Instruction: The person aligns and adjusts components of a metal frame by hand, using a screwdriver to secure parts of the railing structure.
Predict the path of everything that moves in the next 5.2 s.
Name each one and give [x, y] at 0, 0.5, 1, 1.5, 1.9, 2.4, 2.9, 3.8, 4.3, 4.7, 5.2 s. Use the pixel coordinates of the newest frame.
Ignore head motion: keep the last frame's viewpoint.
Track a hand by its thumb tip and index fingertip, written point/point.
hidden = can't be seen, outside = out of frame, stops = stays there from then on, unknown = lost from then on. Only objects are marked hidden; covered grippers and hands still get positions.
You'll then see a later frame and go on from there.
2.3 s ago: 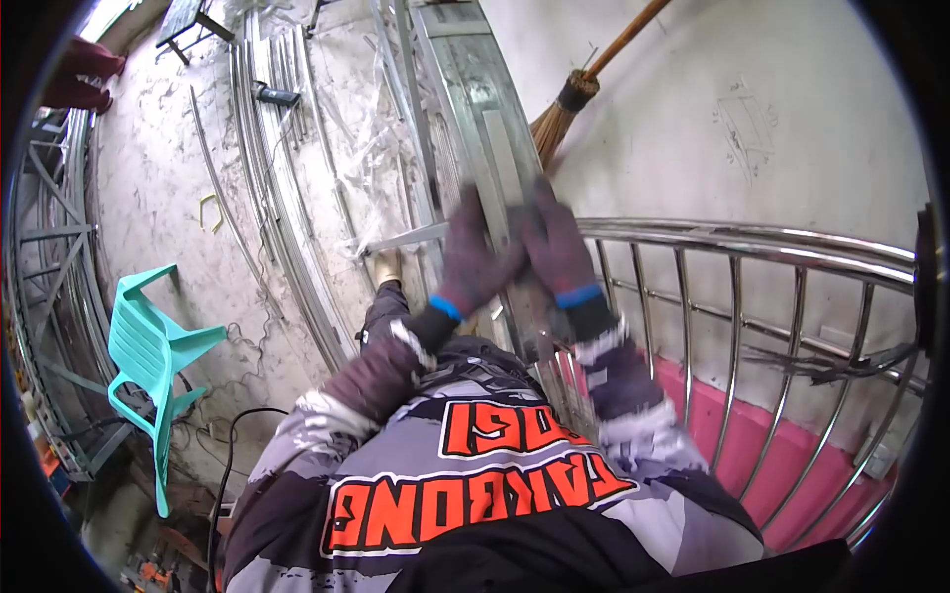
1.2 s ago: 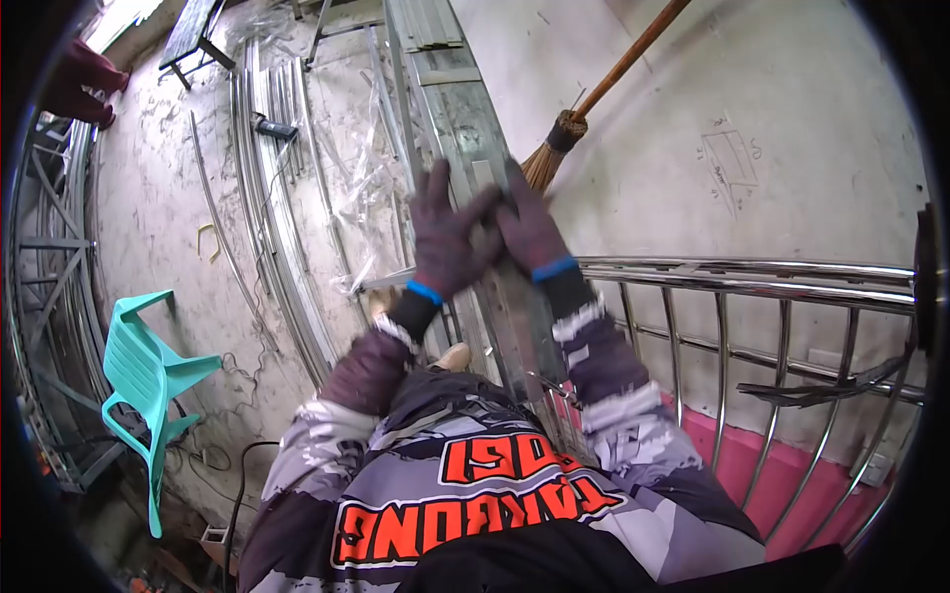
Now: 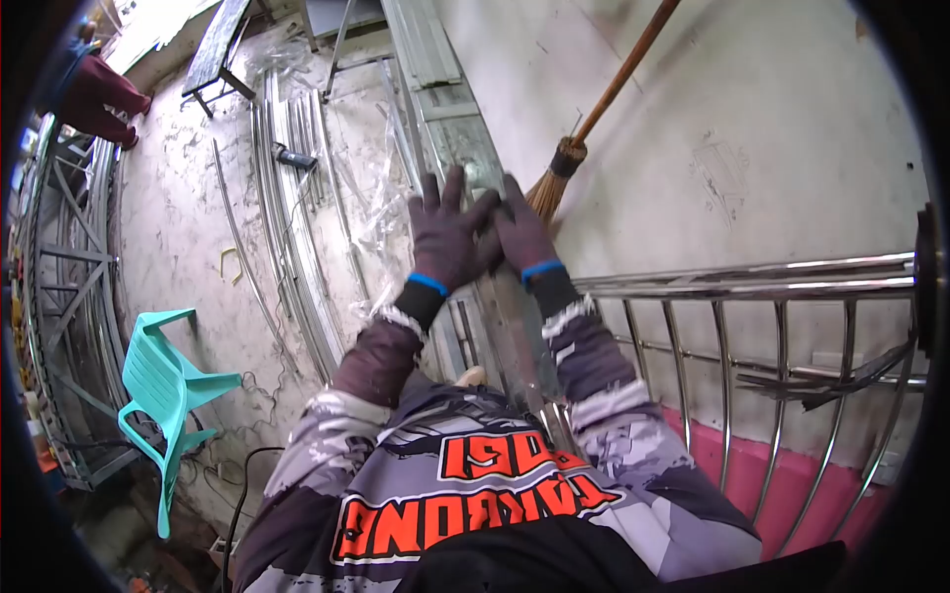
dark sandpaper piece: hidden hidden hidden [485, 187] [480, 185] [486, 218] [495, 218] hidden hidden hidden hidden
left hand: [493, 232]/[486, 190] [497, 244]/[492, 201] [494, 215]/[486, 176] [491, 206]/[468, 159] [485, 209]/[444, 161] [491, 240]/[458, 194] [491, 240]/[474, 194] [520, 332]/[527, 290] [497, 238]/[489, 193] [506, 268]/[506, 221] [507, 300]/[512, 260]
right hand: [491, 213]/[507, 175] [495, 219]/[508, 180] [492, 194]/[504, 160] [489, 193]/[509, 158] [482, 189]/[505, 157] [489, 222]/[508, 178] [494, 226]/[509, 181] [520, 308]/[540, 262] [496, 220]/[514, 174] [504, 241]/[518, 193] [513, 282]/[531, 229]

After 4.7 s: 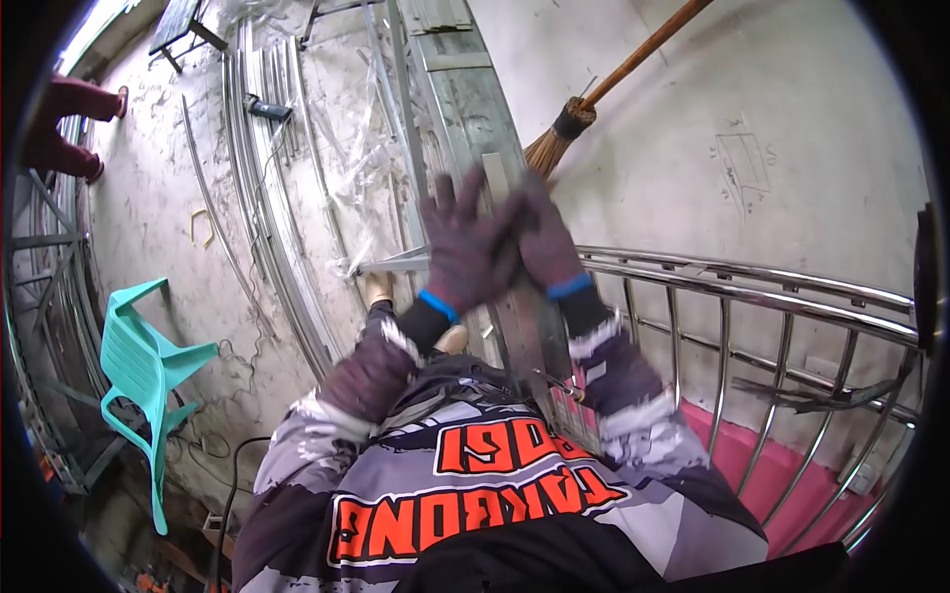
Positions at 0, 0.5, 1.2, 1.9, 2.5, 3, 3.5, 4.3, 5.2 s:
left hand: [515, 244]/[520, 194] [515, 280]/[526, 239] [502, 210]/[491, 154] [489, 165]/[487, 111] [497, 191]/[528, 142] [526, 331]/[569, 288] [518, 261]/[550, 212] [525, 306]/[567, 269] [526, 322]/[558, 286]
right hand: [513, 213]/[532, 160] [519, 259]/[543, 202] [498, 191]/[520, 140] [487, 145]/[488, 108] [490, 167]/[481, 136] [524, 293]/[549, 247] [516, 223]/[533, 182] [526, 269]/[541, 234] [529, 291]/[558, 244]

